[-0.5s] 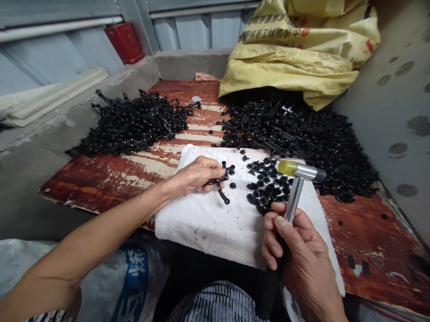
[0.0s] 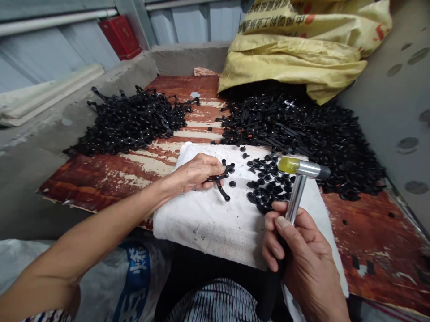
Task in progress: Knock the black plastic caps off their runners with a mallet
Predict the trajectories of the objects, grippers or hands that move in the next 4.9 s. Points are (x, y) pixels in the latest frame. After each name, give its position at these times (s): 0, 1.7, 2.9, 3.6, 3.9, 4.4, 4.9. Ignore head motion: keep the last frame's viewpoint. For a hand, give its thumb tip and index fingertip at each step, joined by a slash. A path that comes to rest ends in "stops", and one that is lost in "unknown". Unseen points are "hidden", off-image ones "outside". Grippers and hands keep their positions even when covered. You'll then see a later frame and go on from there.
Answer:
yellow-tipped metal mallet: (290, 219) hidden (270, 205) (258, 209) (272, 214) (259, 198) (255, 198)
black plastic runner with caps: (219, 180) (215, 179) (223, 208) (223, 216) (213, 201) (212, 194) (209, 190)
left hand: (224, 169)/(223, 176) (223, 172)/(215, 177) (227, 198)/(218, 186) (230, 208)/(226, 207) (215, 195)/(213, 191) (218, 192)/(215, 185) (224, 188)/(215, 185)

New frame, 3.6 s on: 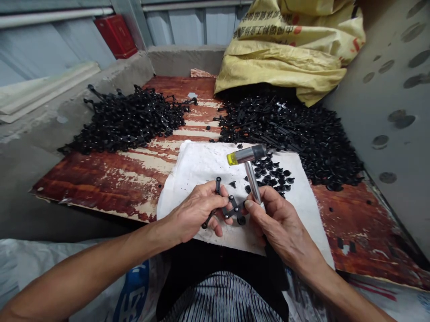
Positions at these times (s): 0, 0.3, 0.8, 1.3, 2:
yellow-tipped metal mallet: (257, 197) (269, 202) (257, 189) (253, 189) (257, 187)
black plastic runner with caps: (226, 205) (215, 193) (215, 187) (212, 183) (208, 187)
left hand: (231, 198)/(228, 197) (216, 187)/(215, 184) (220, 183)/(217, 178) (225, 180)/(217, 179) (220, 184)/(211, 181)
right hand: (247, 198)/(249, 206) (272, 211)/(260, 196) (266, 199)/(253, 189) (260, 202)/(251, 202) (263, 199)/(254, 197)

